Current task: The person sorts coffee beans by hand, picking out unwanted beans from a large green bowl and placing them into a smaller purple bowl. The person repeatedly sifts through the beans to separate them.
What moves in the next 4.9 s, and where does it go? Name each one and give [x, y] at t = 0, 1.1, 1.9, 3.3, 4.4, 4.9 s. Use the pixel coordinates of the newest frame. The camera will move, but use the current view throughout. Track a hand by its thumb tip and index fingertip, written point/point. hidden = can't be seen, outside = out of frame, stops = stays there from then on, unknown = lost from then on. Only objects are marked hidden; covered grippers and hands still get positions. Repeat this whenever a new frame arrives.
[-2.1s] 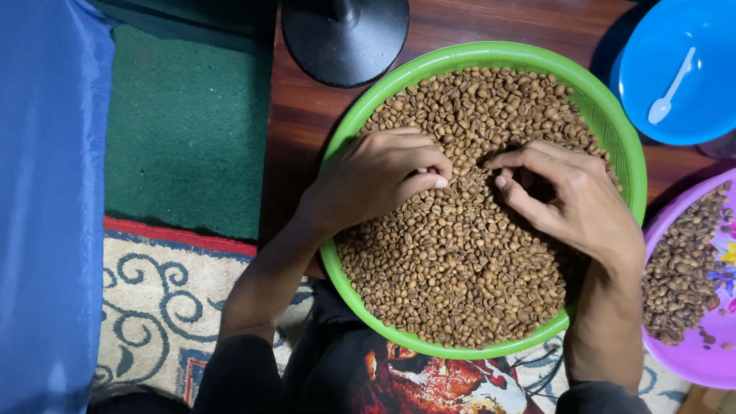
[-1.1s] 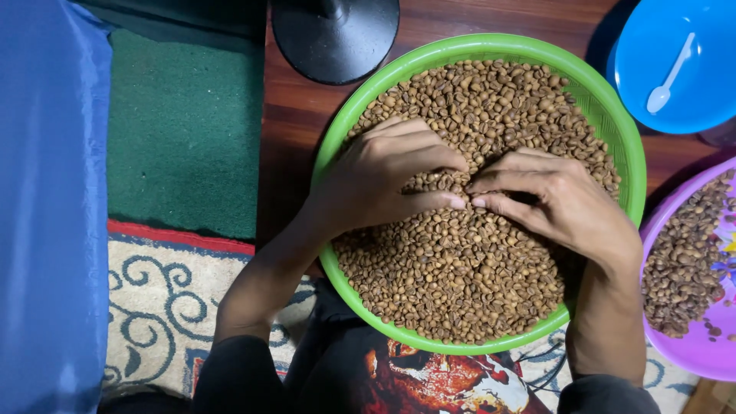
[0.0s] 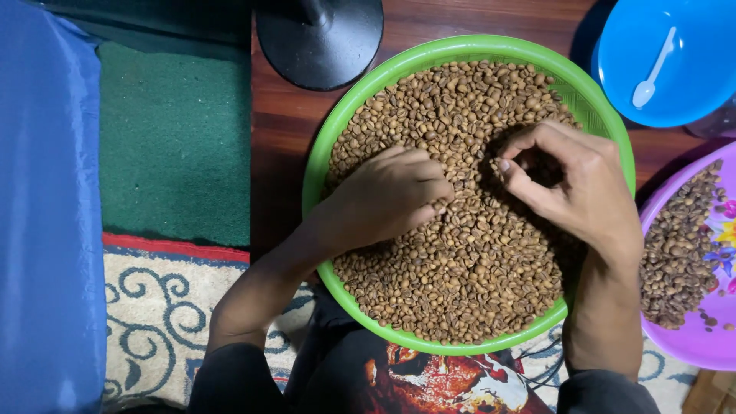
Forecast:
small bunch of coffee beans: [497, 166] hidden hidden [480, 160] [519, 140] [513, 154]
left hand: [433, 207]/[437, 205] [444, 168]/[446, 159] [448, 179]/[441, 171] [443, 172]/[438, 162] [487, 160]/[477, 155] [484, 167]/[477, 166]
right hand: [503, 162]/[510, 162] [466, 242]/[453, 232] [476, 231]/[469, 214] [489, 174]/[482, 160] [522, 150]/[524, 143] [516, 166]/[514, 153]

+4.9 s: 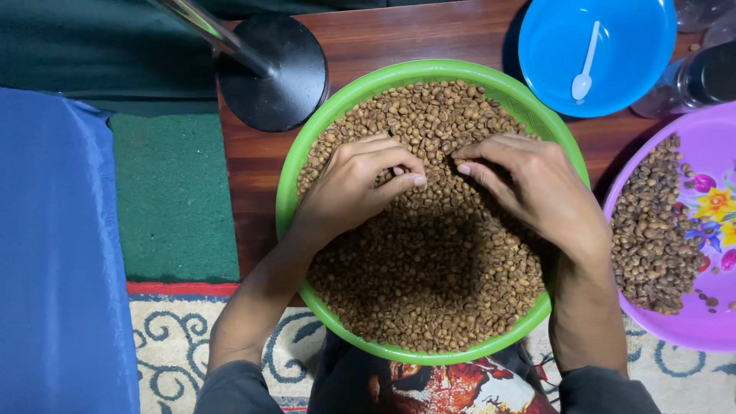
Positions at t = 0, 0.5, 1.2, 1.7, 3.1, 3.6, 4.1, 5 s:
small bunch of coffee beans: [457, 162] [456, 162] [464, 177] [649, 261] hidden hidden hidden hidden
left hand: [426, 179]/[422, 178] [421, 190]/[428, 177] [414, 169]/[409, 179] [548, 265]/[531, 262] [412, 237]/[408, 203] [394, 275]/[397, 250] [403, 291]/[399, 268] [417, 289]/[413, 285]
right hand: [460, 174]/[459, 161] [459, 171]/[459, 161] [464, 190]/[460, 175] [653, 280]/[653, 259] [468, 271]/[450, 245] [458, 279]/[449, 260] [460, 300]/[449, 273] [477, 305]/[469, 278]

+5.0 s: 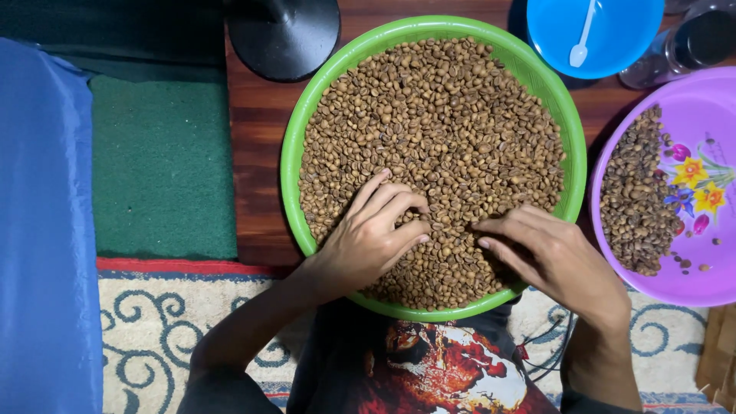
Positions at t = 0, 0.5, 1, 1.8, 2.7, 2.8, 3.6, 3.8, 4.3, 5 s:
left hand: [426, 235]/[422, 231] [428, 233]/[425, 227] [430, 227]/[424, 222] [441, 238]/[442, 231] [621, 229]/[659, 199] [612, 228]/[644, 201] [413, 208]/[430, 178] [439, 203]/[443, 169] [454, 193]/[457, 160] [451, 161]/[462, 140]
right hand: [483, 252]/[475, 228] [471, 247]/[464, 228] [462, 252]/[457, 237] [485, 235]/[479, 231] [688, 241]/[715, 221] [700, 231]/[719, 217] [516, 207]/[510, 183] [510, 194]/[514, 167] [504, 180]/[507, 173] [495, 186]/[498, 172]

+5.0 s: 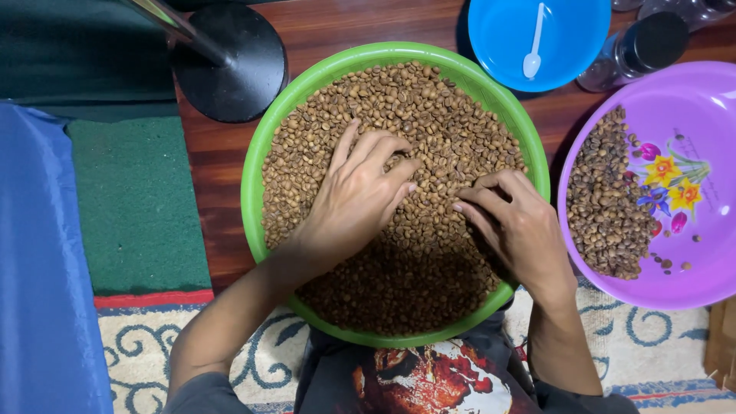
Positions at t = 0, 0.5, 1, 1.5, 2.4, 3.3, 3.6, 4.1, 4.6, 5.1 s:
left hand: [410, 187]/[417, 165] [420, 180]/[411, 181] [426, 171]/[433, 162] [424, 172]/[428, 171] [392, 188]/[396, 200] [398, 193]/[403, 193] [400, 199]/[400, 195] [380, 182]/[393, 189] [392, 190]/[393, 192] [391, 186]/[401, 183]
right hand: [457, 207]/[460, 193] [479, 195]/[486, 199] [489, 150]/[478, 157] [472, 158]/[469, 153] [462, 212]/[460, 205] [473, 202]/[478, 198] [483, 175]/[492, 164] [461, 165]/[464, 164] [479, 155]/[470, 147] [459, 173]/[456, 164]

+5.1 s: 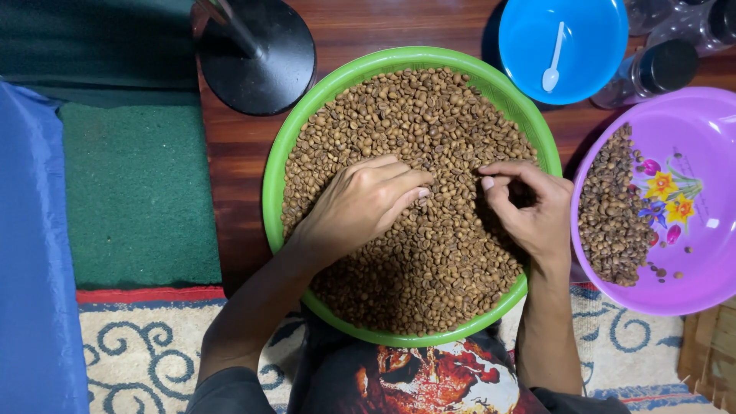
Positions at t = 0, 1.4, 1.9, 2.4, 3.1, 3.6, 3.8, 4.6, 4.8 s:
left hand: [427, 186]/[433, 184] [634, 241]/[614, 235] [525, 232]/[518, 193] [403, 219]/[409, 204] [386, 193]/[383, 185] [396, 208]/[389, 197] [400, 222]/[400, 211] [400, 212]/[396, 211] [401, 218]/[399, 216]
right hand: [483, 178]/[481, 168] [636, 244]/[647, 233] [523, 242]/[516, 226] [485, 210]/[477, 187] [428, 204]/[424, 179] [432, 192]/[434, 180] [435, 185]/[434, 174] [452, 225]/[455, 211] [452, 229]/[457, 222]

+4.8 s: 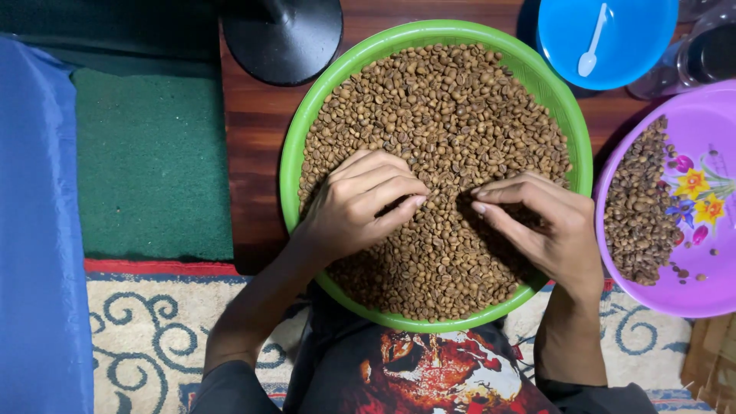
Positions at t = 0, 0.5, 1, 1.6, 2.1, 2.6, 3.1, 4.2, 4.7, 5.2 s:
left hand: [425, 195]/[424, 192] [391, 228]/[383, 227] [379, 204]/[383, 207] [401, 216]/[407, 207] [392, 208]/[398, 204] [378, 202]/[380, 196] [373, 203]/[376, 199] [394, 214]/[402, 213] [390, 209]/[392, 208] [383, 205]/[383, 204]
right hand: [476, 210]/[481, 203] [446, 228]/[466, 224] [433, 230]/[428, 203] [437, 230]/[437, 206] [445, 227]/[444, 201] [415, 229]/[411, 206] [450, 217]/[439, 186] [466, 256]/[447, 235] [439, 231]/[437, 207] [413, 218]/[408, 192]

